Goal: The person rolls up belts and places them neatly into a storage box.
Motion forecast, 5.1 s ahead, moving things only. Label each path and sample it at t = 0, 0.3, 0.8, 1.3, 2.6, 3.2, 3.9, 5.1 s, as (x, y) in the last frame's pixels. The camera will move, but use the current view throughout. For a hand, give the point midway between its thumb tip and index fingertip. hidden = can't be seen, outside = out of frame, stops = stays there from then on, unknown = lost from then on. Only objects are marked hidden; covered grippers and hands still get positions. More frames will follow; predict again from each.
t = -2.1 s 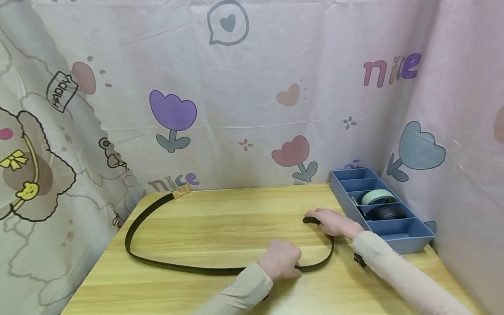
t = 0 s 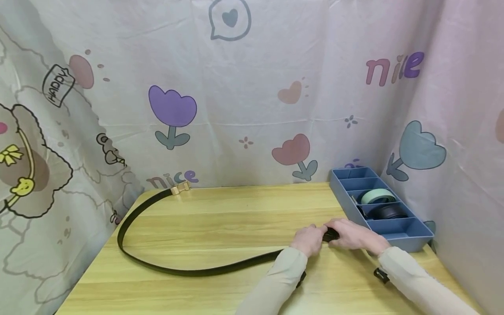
black belt with gold buckle: (185, 273) (185, 274) (185, 275) (185, 276) (182, 267) (188, 264) (194, 257) (200, 249)
left hand: (322, 238) (321, 240) (321, 242) (322, 243) (315, 247) (316, 244) (316, 248) (309, 247)
right hand: (323, 238) (325, 239) (323, 241) (324, 248) (315, 245) (315, 245) (315, 249) (307, 248)

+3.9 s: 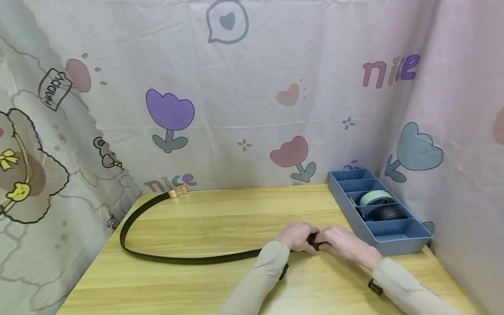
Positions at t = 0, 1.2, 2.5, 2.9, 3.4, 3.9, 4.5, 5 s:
black belt with gold buckle: (192, 261) (198, 253) (207, 247) (210, 243) (214, 243) (217, 243) (220, 243) (224, 242)
left hand: (315, 251) (308, 249) (301, 245) (300, 243) (298, 242) (299, 244) (293, 244) (292, 244)
right hand: (315, 251) (307, 251) (302, 249) (300, 248) (299, 247) (296, 246) stops

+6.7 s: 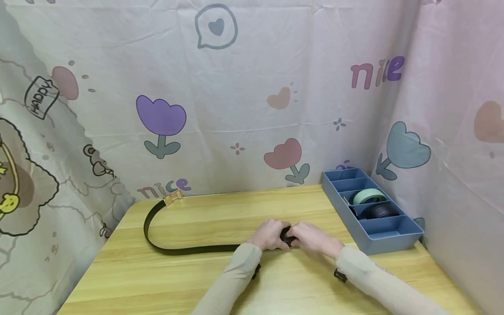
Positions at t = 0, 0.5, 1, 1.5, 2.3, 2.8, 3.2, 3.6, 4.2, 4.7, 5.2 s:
black belt with gold buckle: (225, 249) (227, 245) (226, 246) (231, 244) (234, 246) (235, 243) (236, 248) (232, 247) (281, 239) (282, 236) (283, 240)

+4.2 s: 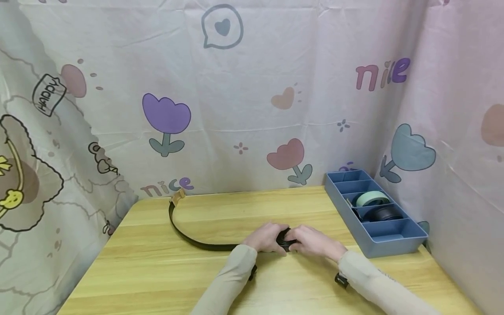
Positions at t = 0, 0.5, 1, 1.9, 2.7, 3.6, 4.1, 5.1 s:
left hand: (284, 249) (281, 250) (283, 251) (284, 254) (282, 253) (283, 250) (279, 251) (273, 253)

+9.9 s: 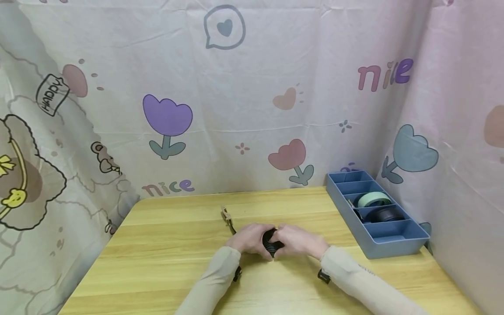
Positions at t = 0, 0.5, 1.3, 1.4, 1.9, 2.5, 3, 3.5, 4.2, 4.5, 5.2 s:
left hand: (269, 252) (271, 250) (268, 249) (267, 250) (267, 251) (266, 251) (266, 252) (265, 251) (263, 251) (258, 248) (254, 236)

